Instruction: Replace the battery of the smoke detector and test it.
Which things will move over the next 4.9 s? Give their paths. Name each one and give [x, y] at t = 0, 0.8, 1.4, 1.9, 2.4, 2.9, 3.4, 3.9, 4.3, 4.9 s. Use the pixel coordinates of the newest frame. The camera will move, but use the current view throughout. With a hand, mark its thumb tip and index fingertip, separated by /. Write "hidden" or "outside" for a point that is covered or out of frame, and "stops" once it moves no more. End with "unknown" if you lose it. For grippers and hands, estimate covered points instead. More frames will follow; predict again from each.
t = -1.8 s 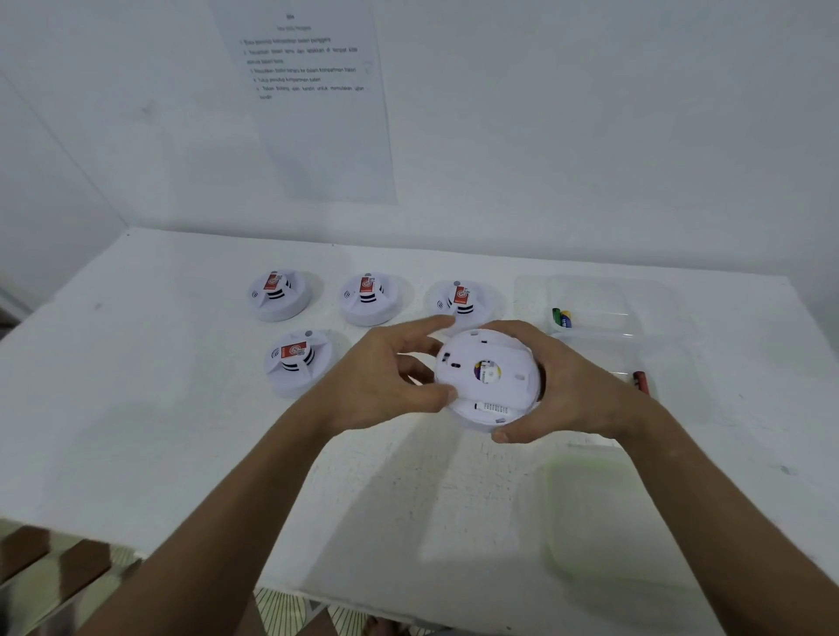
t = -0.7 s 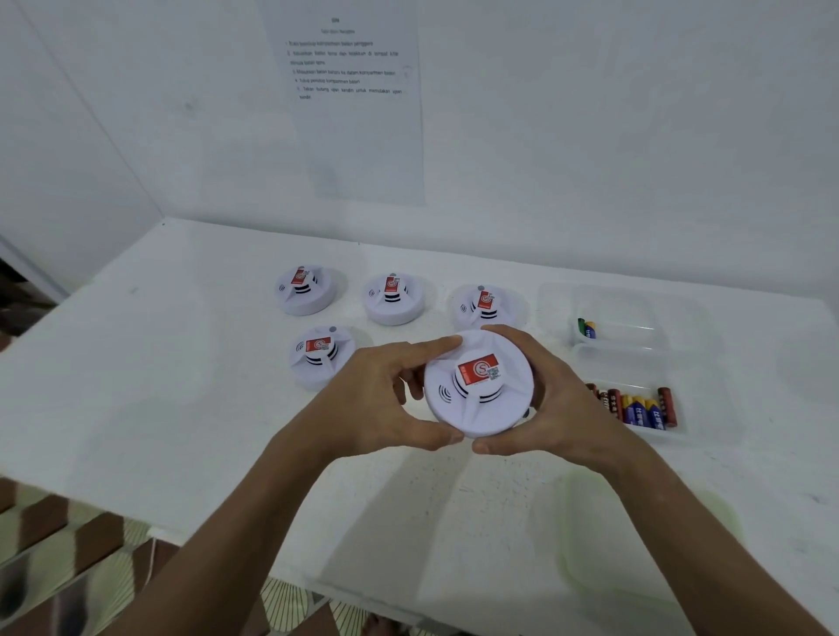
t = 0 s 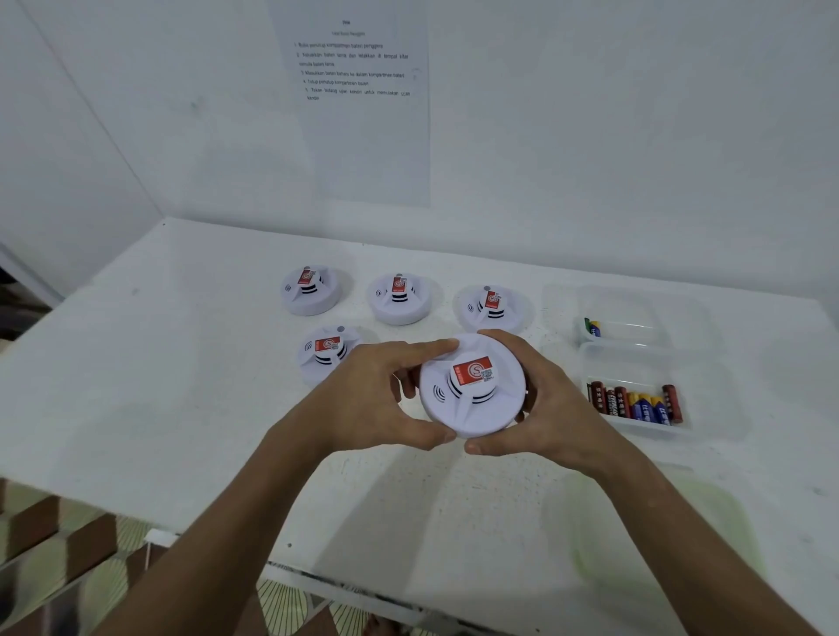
white round smoke detector: [472, 383] [450, 383] [452, 382] [450, 371] [444, 366] [443, 360] [438, 356] [433, 359] [429, 360] [428, 368]
left hand: [452, 429]/[458, 340] [431, 422]/[444, 343] [434, 427]/[445, 335] [436, 414]/[444, 327] [431, 409]/[433, 330] [431, 400]/[431, 324] [429, 393]/[434, 321] [426, 396]/[432, 340] [416, 393]/[410, 366] [303, 378]/[301, 351]
right hand: [469, 445]/[475, 339] [446, 444]/[455, 343] [446, 441]/[462, 346] [446, 427]/[460, 334] [439, 421]/[453, 331] [438, 413]/[460, 323] [435, 404]/[452, 324] [429, 405]/[445, 337] [427, 399]/[442, 341] [315, 379]/[356, 328]

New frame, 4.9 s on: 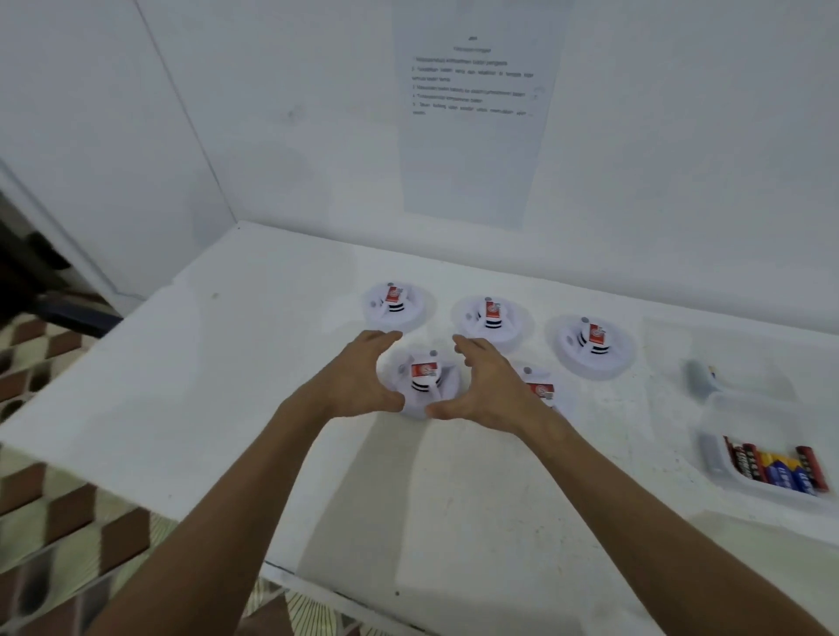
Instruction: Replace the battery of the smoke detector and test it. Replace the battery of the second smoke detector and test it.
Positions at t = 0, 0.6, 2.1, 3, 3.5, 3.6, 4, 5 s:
white round smoke detector: [425, 379] [422, 380] [683, 398] [696, 409] [714, 422] [708, 423] [719, 428] [772, 475]
white plastic cover plate: hidden hidden [646, 391] [656, 399] [666, 409] [661, 410] [627, 372] [576, 502]
green battery: hidden hidden hidden hidden hidden hidden [681, 417] [728, 467]
blue and yellow battery: hidden hidden hidden hidden hidden hidden [694, 419] [742, 467]
left hand: [409, 408]/[401, 376] [404, 417]/[415, 374] [640, 426]/[664, 355] [683, 444]/[674, 360] [718, 466]/[662, 387] [717, 467]/[659, 389] [677, 426]/[630, 377] [722, 484]/[730, 436]
right hand: [420, 409]/[453, 354] [417, 424]/[441, 362] [675, 478]/[673, 346] [673, 484]/[689, 358] [696, 483]/[690, 362] [692, 487]/[680, 367] [704, 501]/[698, 379] [782, 558]/[731, 411]

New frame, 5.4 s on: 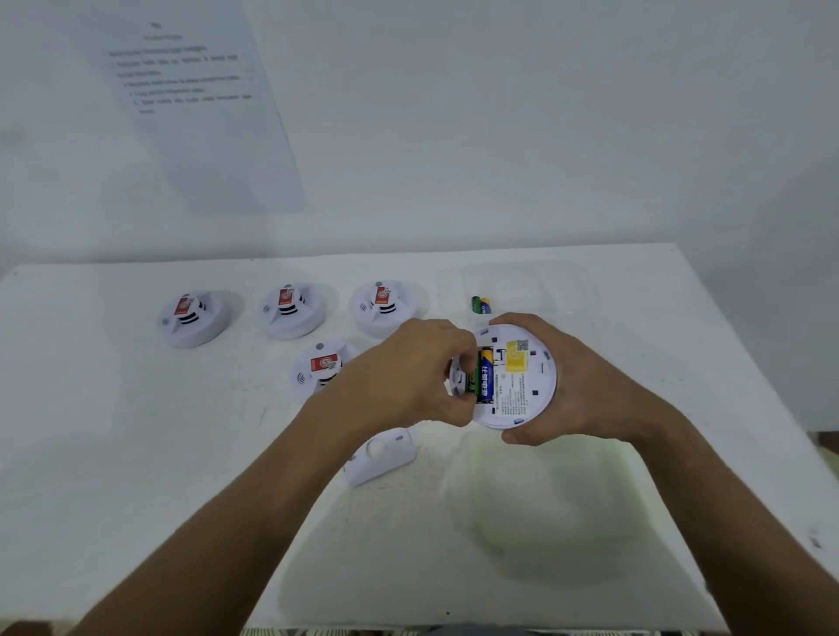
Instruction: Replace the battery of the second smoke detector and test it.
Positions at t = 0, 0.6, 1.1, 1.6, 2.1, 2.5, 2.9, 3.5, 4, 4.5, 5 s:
white round smoke detector: [503, 375] [589, 354] [616, 314] [618, 312] [610, 316] [621, 308] [608, 314] [600, 318] [610, 324] [611, 323] [648, 327]
green battery: [472, 378] [562, 353] [531, 269] [499, 298] stops
blue and yellow battery: [486, 375] [569, 350] [600, 309] [604, 307] [595, 313] [600, 306] [583, 316] [581, 309] [519, 276] [502, 301] [508, 302]
left hand: [478, 403]/[471, 367] [550, 363]/[557, 346] [519, 267]/[519, 257] [499, 284]/[500, 282] [492, 283]/[499, 277] [589, 322]/[594, 289] [581, 331]/[584, 292] [599, 302]/[579, 286] [529, 268]/[517, 262] [514, 292]/[501, 278] [560, 300]/[543, 291]
right hand: [505, 438]/[484, 330] [589, 415]/[567, 315] [603, 370]/[606, 284] [610, 365]/[605, 283] [603, 371]/[597, 287] [611, 355]/[593, 266] [599, 362]/[585, 275] [593, 365]/[581, 283] [605, 373]/[594, 295] [606, 372]/[595, 293] [648, 377]/[627, 293]

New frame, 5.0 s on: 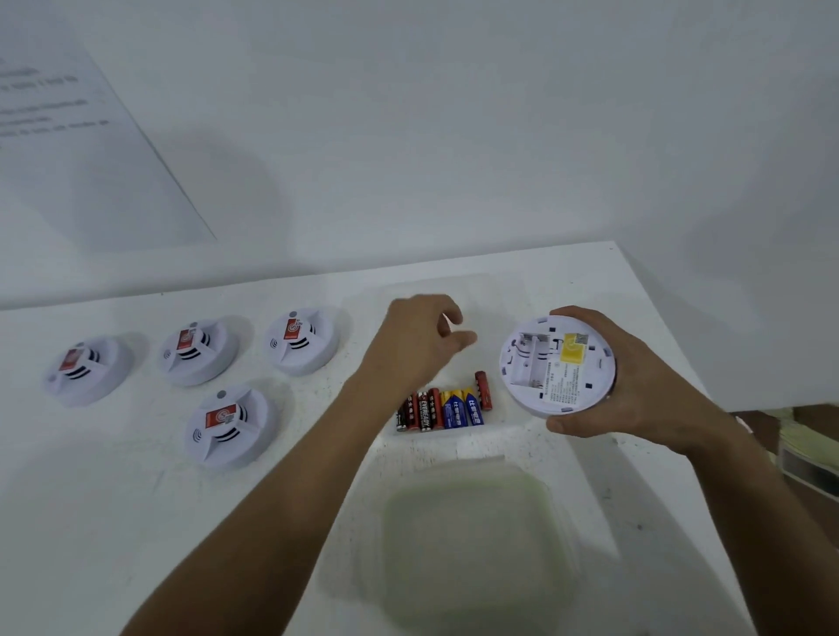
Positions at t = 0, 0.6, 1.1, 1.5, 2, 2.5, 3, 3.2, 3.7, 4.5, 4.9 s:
white round smoke detector: [557, 366] [624, 426] [616, 431] [612, 440] [588, 426] [577, 425] [590, 412] [605, 416] [602, 425] [505, 426] [361, 454]
red battery: [484, 391] [490, 398] [557, 369] [590, 439] [572, 428] [559, 427] [574, 412] [589, 414] [586, 421] [478, 430] [319, 476]
blue and yellow battery: [472, 407] [472, 407] [472, 407] [472, 407] [472, 407] [472, 407] [472, 407] [472, 407] [473, 390] [461, 415] [317, 462]
left hand: [474, 330]/[459, 319] [503, 408]/[479, 401] [549, 349]/[543, 334] [607, 427]/[591, 372] [560, 488]/[573, 381] [548, 483]/[559, 385] [519, 384]/[514, 343] [484, 396]/[475, 359] [495, 403]/[479, 381] [460, 443]/[452, 428] [334, 492]/[294, 386]
right hand: [555, 430]/[538, 324] [621, 504]/[606, 377] [610, 516]/[593, 378] [605, 519]/[588, 374] [581, 497]/[564, 374] [573, 492]/[554, 377] [593, 483]/[569, 363] [607, 487]/[581, 370] [607, 498]/[580, 379] [498, 504]/[483, 374] [374, 541]/[334, 407]

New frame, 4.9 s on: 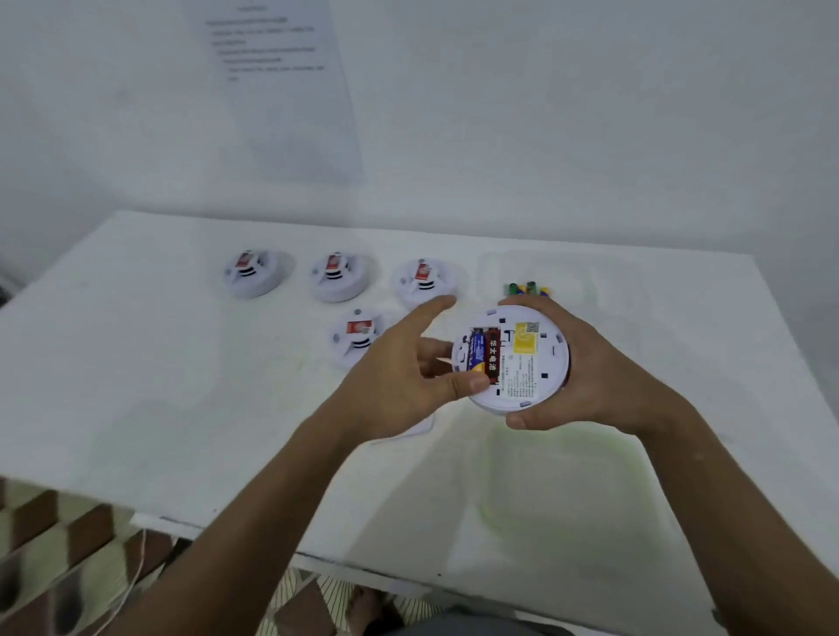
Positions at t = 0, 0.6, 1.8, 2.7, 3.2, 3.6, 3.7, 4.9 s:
white round smoke detector: [511, 358] [465, 367] [323, 347] [255, 356] [250, 357] [256, 357] [256, 362] [248, 357]
white plastic cover plate: [406, 430] [406, 430] [312, 342] [240, 352] [234, 353] [241, 352] [241, 357] hidden
red battery: [492, 355] [447, 365] hidden hidden hidden hidden hidden hidden
blue and yellow battery: [476, 354] [418, 370] hidden hidden hidden hidden hidden hidden
left hand: [488, 379]/[457, 297] [392, 394]/[368, 351] [303, 384]/[309, 322] [236, 381]/[260, 313] [226, 395]/[249, 326] [218, 392]/[249, 319] [220, 394]/[248, 324] [223, 414]/[229, 325]
right hand: [513, 426]/[494, 317] [468, 437]/[447, 330] [325, 408]/[307, 310] [253, 415]/[246, 320] [251, 413]/[239, 317] [256, 417]/[246, 317] [254, 421]/[248, 317] [233, 419]/[260, 313]

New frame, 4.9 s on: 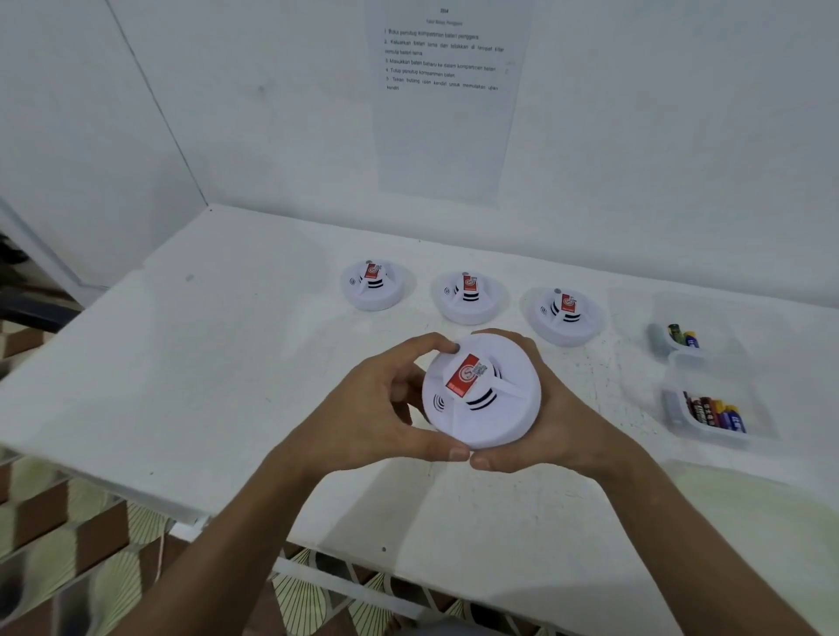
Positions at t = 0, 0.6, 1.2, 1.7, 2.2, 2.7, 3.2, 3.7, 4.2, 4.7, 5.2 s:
white round smoke detector: [481, 389] [459, 397] [461, 399] [462, 401] [462, 388] [451, 391] [442, 391] [432, 388] [413, 371] [407, 346] [403, 345]
left hand: [463, 452]/[463, 353] [447, 446]/[457, 355] [445, 451]/[454, 358] [445, 453]/[455, 363] [445, 440]/[448, 332] [435, 442]/[440, 339] [426, 438]/[437, 344] [421, 439]/[430, 345] [400, 414]/[414, 334] [399, 385]/[408, 317] [393, 382]/[405, 325]
right hand: [472, 459]/[471, 339] [459, 467]/[459, 345] [463, 468]/[457, 350] [466, 469]/[456, 354] [461, 455]/[460, 341] [451, 460]/[451, 349] [440, 454]/[446, 347] [425, 450]/[438, 349] [409, 424]/[425, 336] [408, 390]/[417, 323] [396, 388]/[420, 323]

